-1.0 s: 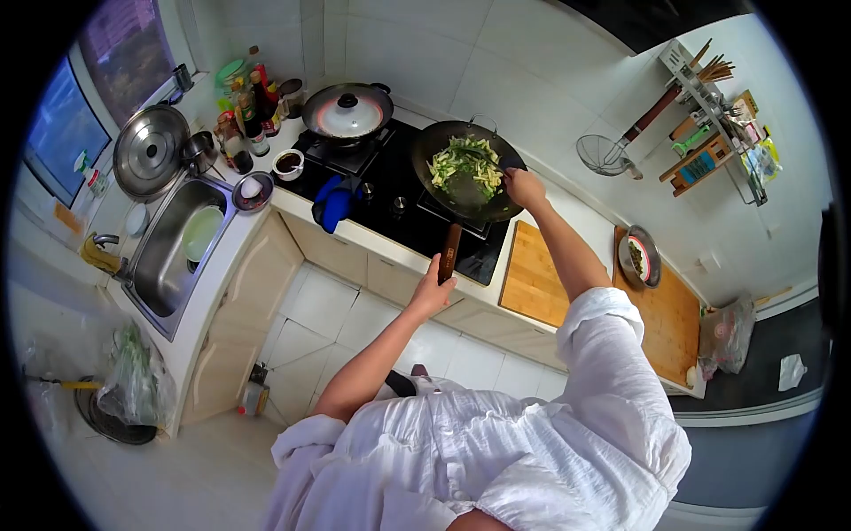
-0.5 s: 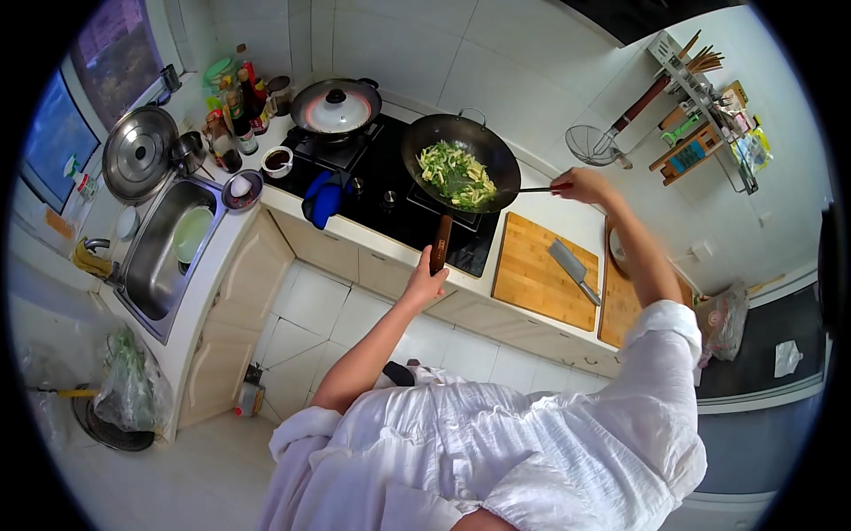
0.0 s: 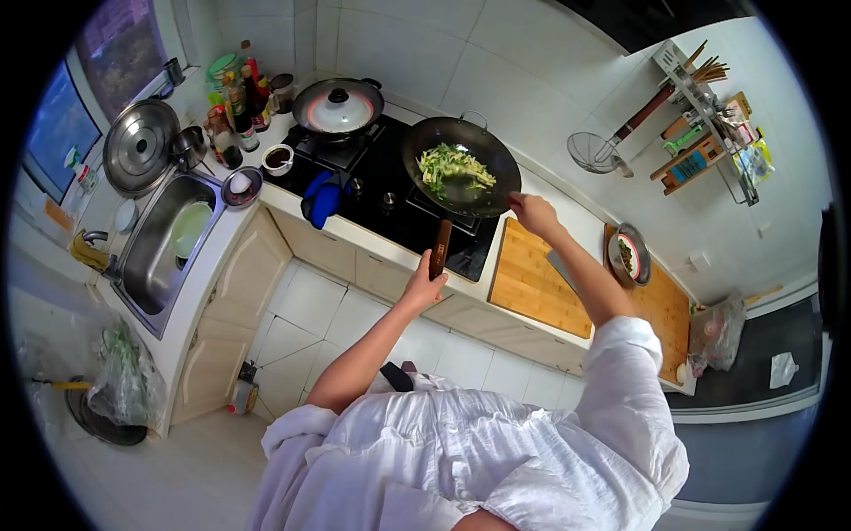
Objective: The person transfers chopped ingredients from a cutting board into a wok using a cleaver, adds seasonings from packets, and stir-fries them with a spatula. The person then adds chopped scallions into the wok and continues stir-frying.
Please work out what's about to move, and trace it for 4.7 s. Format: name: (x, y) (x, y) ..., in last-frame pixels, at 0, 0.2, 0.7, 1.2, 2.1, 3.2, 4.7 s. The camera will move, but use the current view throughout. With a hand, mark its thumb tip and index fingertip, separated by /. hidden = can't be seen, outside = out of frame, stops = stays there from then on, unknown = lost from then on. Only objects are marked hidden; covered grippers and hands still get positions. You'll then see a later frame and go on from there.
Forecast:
metal spatula with red handle: (487, 194) (486, 163) (540, 186) (538, 182) (541, 179) (495, 171) (508, 176)
right hand: (513, 210)/(510, 204) (502, 175)/(501, 167) (575, 191)/(568, 185) (567, 170)/(569, 180) (578, 188)/(567, 178) (514, 184)/(512, 180) (543, 183)/(534, 173)

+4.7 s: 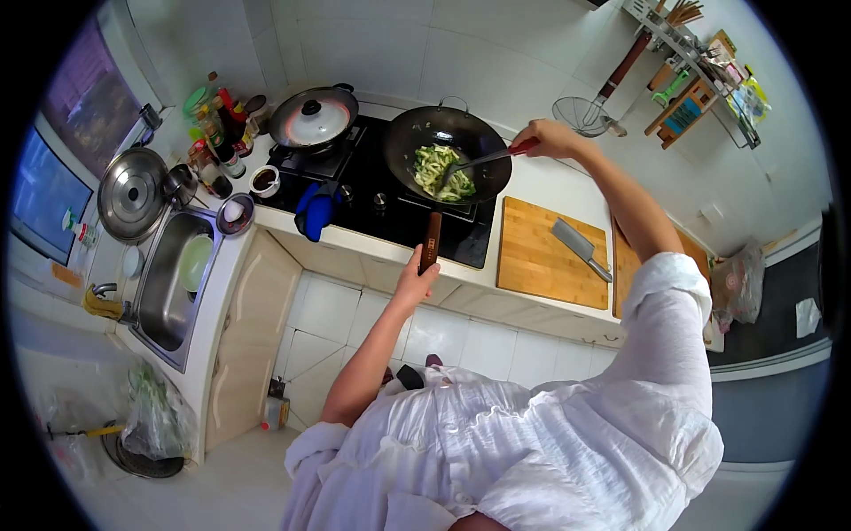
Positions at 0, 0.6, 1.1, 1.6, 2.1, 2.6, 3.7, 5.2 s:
metal spatula with red handle: (487, 158) (518, 189) (467, 141) (518, 165) (475, 168) (506, 156) (464, 120) (470, 136)
right hand: (525, 158)/(515, 150) (544, 197)/(539, 195) (483, 153)/(483, 149) (550, 164)/(543, 159) (503, 180)/(499, 172) (541, 160)/(534, 157) (483, 110)/(489, 117) (488, 152)/(488, 148)

